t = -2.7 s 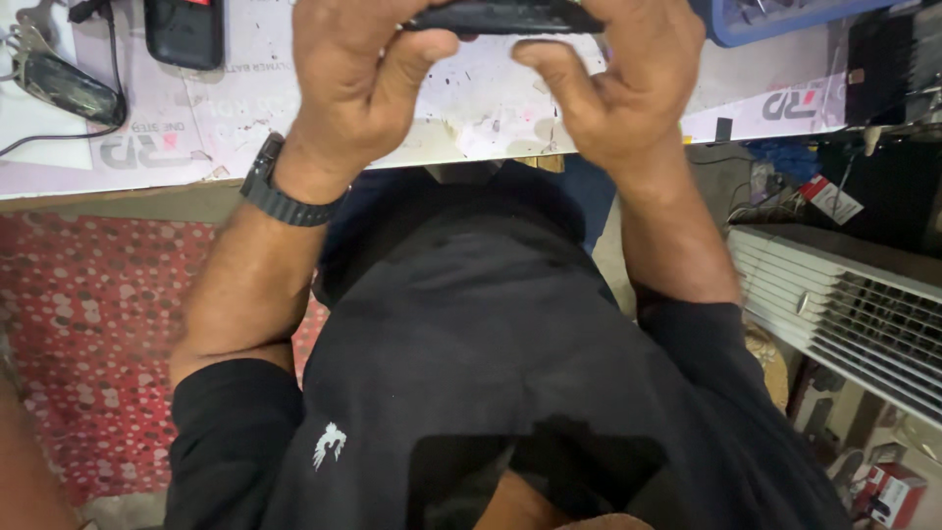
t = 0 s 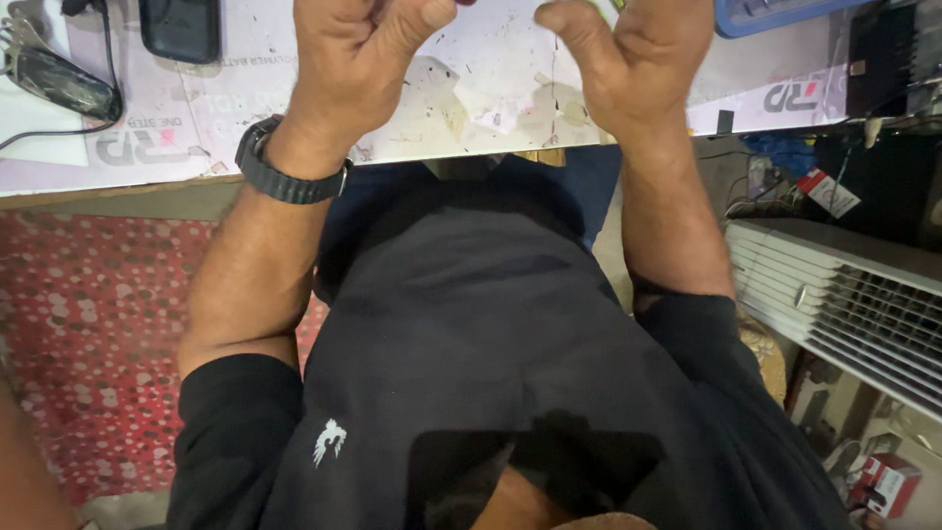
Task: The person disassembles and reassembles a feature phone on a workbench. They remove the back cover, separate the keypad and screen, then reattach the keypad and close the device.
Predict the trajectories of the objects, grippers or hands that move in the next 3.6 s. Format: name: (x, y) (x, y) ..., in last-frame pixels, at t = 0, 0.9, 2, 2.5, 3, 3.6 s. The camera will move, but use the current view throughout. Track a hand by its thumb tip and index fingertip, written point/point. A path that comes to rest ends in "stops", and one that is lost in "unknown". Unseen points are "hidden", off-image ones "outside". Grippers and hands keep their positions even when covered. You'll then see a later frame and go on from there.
black feature phone: hidden outside (518, 1) (485, 10) outside outside
left hand: (442, 15)/outside (455, 36)/outside (475, 5)/outside outside/(431, 26) outside/(434, 17) outside/(433, 5)
right hand: (541, 13)/outside (553, 13)/outside (533, 35)/outside (550, 5)/outside outside outside

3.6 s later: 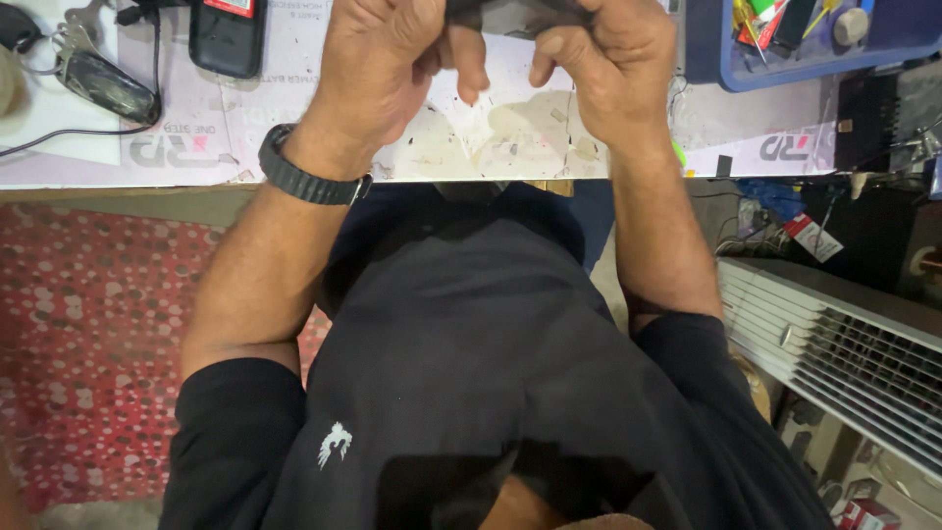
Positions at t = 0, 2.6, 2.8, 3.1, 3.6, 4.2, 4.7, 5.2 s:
black feature phone: (515, 12) (445, 34) (413, 68) (384, 81) (385, 83) (390, 86) (396, 83) (406, 78)
left hand: (418, 2)/(466, 37) outside outside/(431, 9) (421, 12)/(425, 47) (418, 16)/(419, 61) outside/(451, 34) outside/(453, 27) outside/(458, 20)

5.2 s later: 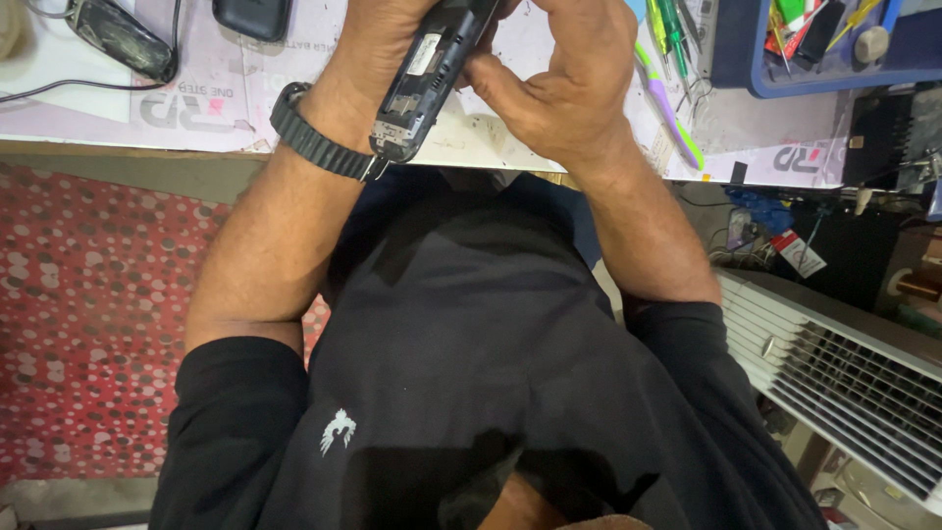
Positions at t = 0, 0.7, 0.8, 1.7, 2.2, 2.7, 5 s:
black feature phone: (437, 59) (440, 57) (438, 58) (439, 62) (444, 62) (444, 61) (539, 52)
left hand: outside/(492, 4) outside outside outside outside outside (464, 6)/(483, 47)
right hand: (462, 45)/outside (469, 42)/outside (470, 45)/outside (472, 53)/outside (484, 50)/outside (482, 53)/outside (567, 82)/(547, 43)

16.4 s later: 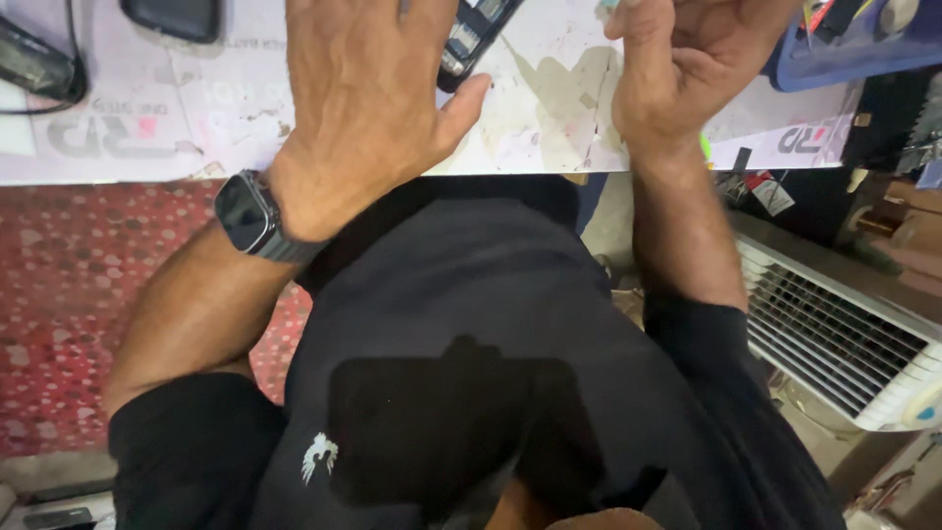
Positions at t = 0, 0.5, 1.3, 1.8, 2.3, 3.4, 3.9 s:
black feature phone: (471, 26) (500, 22) (473, 37) (476, 37) (473, 33) stops
left hand: (472, 81)/outside (487, 92)/outside (440, 87)/outside stops

